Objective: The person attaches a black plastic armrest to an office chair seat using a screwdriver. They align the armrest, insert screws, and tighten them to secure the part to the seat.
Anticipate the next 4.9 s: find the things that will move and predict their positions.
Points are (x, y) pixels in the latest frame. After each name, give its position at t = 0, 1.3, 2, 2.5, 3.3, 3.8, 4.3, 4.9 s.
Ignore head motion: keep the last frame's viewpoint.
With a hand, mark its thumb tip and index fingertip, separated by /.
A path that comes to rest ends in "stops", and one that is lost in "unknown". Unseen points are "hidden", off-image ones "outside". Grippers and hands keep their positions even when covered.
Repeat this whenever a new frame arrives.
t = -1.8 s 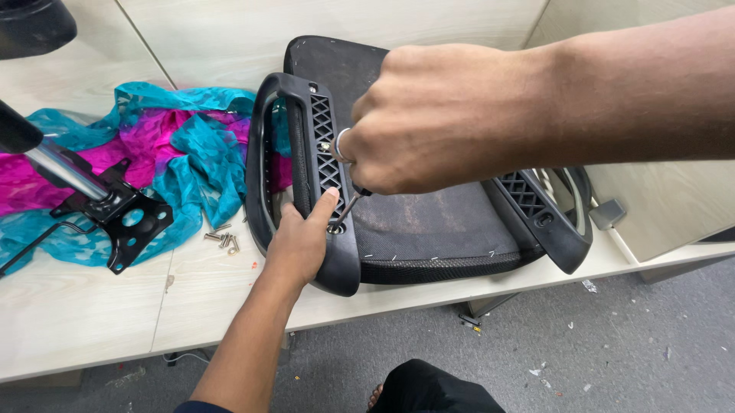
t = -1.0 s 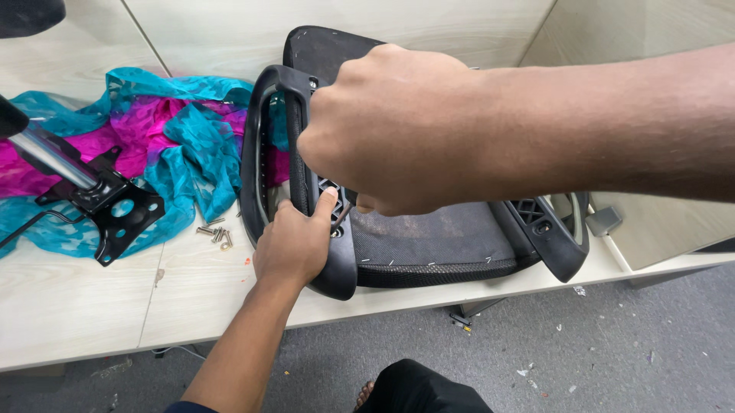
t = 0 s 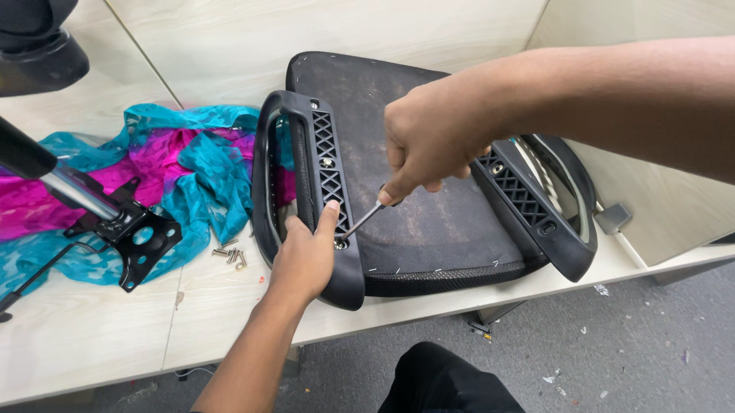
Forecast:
black-handled screwdriver: (382, 201) (387, 113) (380, 111) (378, 110) (372, 109) (358, 112) (362, 96) (366, 97)
left hand: (331, 204)/(298, 225) (306, 157)/(304, 185) (319, 164)/(306, 180) (319, 161)/(305, 182) (319, 163)/(305, 181) (318, 167)/(308, 181) (328, 166)/(331, 178) (344, 181)/(327, 178)
right hand: (387, 204)/(440, 190) (399, 114)/(391, 108) (389, 113)/(381, 114) (376, 104)/(376, 111) (358, 100)/(402, 103) (374, 92)/(353, 80) (385, 95)/(355, 85) (383, 78)/(365, 63)

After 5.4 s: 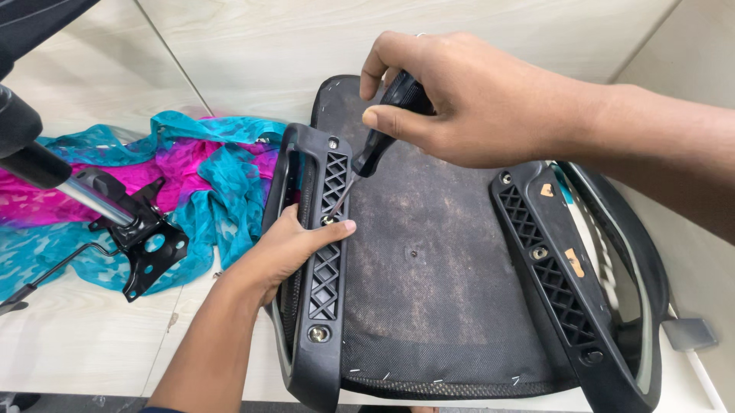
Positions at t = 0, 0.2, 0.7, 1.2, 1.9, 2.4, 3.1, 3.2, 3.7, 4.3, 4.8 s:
black-handled screwdriver: (370, 157) (362, 159) (363, 158) (359, 154) (357, 152) (356, 151) (357, 159) (356, 159) (350, 156) (352, 163) (357, 158)
left hand: (351, 229)/(339, 218) (353, 223)/(331, 215) (352, 218)/(326, 234) (349, 218)/(335, 232) (347, 217)/(333, 235) (349, 219)/(329, 235) (352, 213)/(296, 199) (350, 212)/(297, 198) (348, 212)/(324, 212) (345, 213)/(327, 215) (345, 212)/(317, 209)
right hand: (373, 122)/(371, 88) (397, 133)/(359, 82) (382, 130)/(357, 81) (383, 130)/(367, 92) (391, 127)/(383, 78) (360, 130)/(349, 90) (354, 131)/(367, 99) (368, 134)/(368, 97) (349, 119)/(358, 80) (353, 128)/(370, 102) (378, 129)/(382, 90)

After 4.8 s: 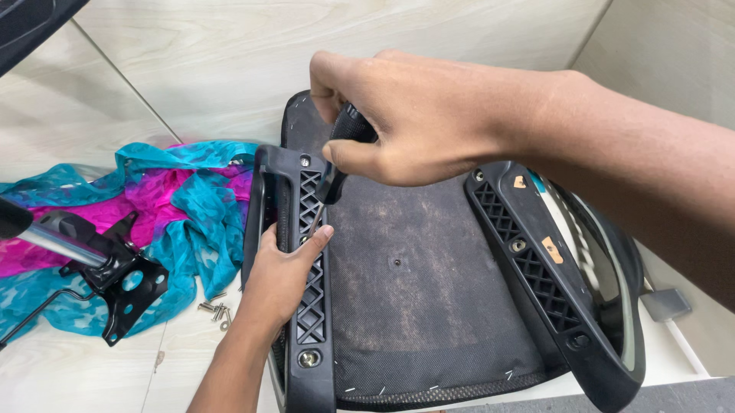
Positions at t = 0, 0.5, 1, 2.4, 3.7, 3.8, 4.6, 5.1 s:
left hand: (328, 231)/(300, 230) (328, 236)/(297, 233) (328, 235)/(297, 233) (332, 235)/(304, 230) (344, 245)/(294, 226) (344, 244)/(297, 233) (335, 239)/(303, 238) (334, 239)/(318, 245)
right hand: (351, 150)/(351, 111) (349, 152)/(340, 120) (344, 146)/(341, 108) (312, 134)/(338, 113) (328, 153)/(329, 107) (310, 154)/(334, 127) (335, 139)/(352, 120) (298, 140)/(318, 120)

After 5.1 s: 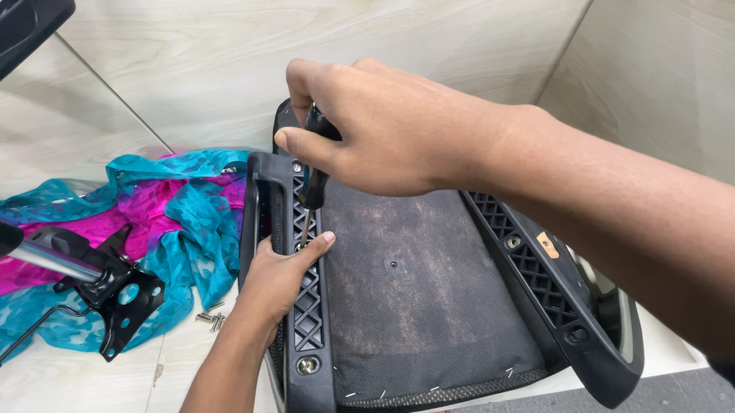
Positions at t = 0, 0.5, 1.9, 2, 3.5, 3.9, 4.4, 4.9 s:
black-handled screwdriver: (315, 185) (320, 181) (337, 182) (336, 185) (335, 185) (338, 184) (339, 184) (346, 186)
right hand: (291, 140)/(311, 120) (323, 138)/(323, 100) (334, 146)/(346, 124) (352, 161)/(350, 120) (328, 138)/(342, 118) (329, 150)/(341, 121) (323, 153)/(351, 139) (353, 151)/(359, 138)

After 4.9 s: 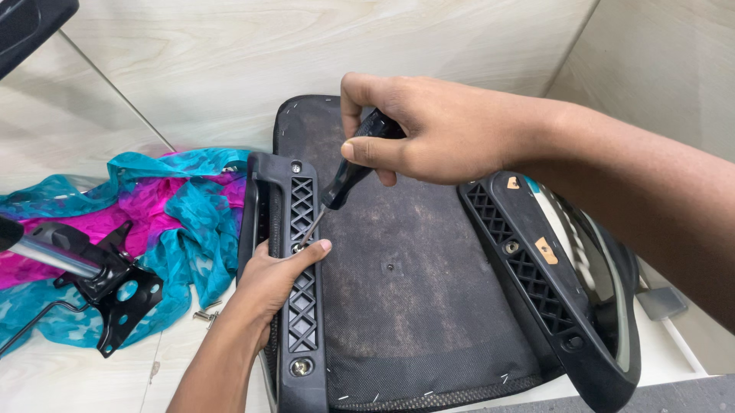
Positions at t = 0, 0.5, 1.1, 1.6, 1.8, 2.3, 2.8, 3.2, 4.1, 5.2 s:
black-handled screwdriver: (341, 187) (315, 187) (329, 188) stops
right hand: (348, 152)/(355, 139) (310, 146)/(313, 128) (315, 138)/(336, 135) (330, 145)/(348, 131) (329, 149)/(347, 135) (331, 141)/(351, 137) (343, 157)/(362, 136) (342, 157)/(340, 124) (341, 161)/(339, 123) (338, 157)/(363, 142)

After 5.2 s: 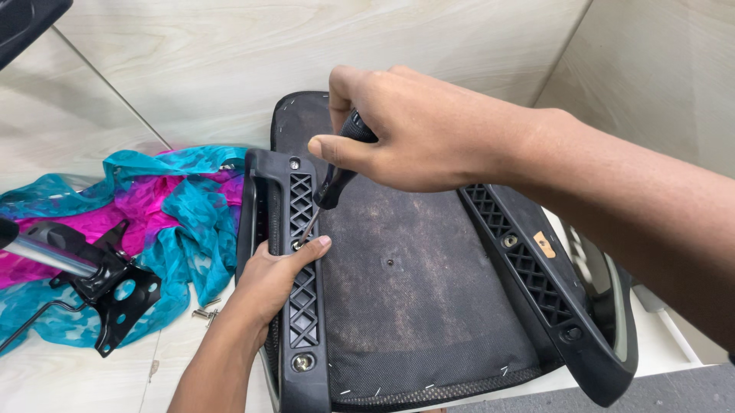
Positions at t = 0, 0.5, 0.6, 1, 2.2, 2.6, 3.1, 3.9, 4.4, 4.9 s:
black-handled screwdriver: (333, 186) (333, 179) (332, 176) (327, 178) (329, 183) (332, 184) (328, 188) (314, 204) (325, 201) (332, 196)
left hand: (328, 239)/(313, 249) (318, 242)/(311, 248) (315, 245)/(316, 260) stops
right hand: (340, 150)/(364, 135) (350, 140)/(351, 104) (329, 136)/(341, 108) (328, 141)/(334, 115) (344, 152)/(336, 109) (335, 155)/(337, 122) (338, 148)/(365, 136) (309, 176)/(326, 143) (340, 171)/(337, 134) (341, 151)/(355, 135)

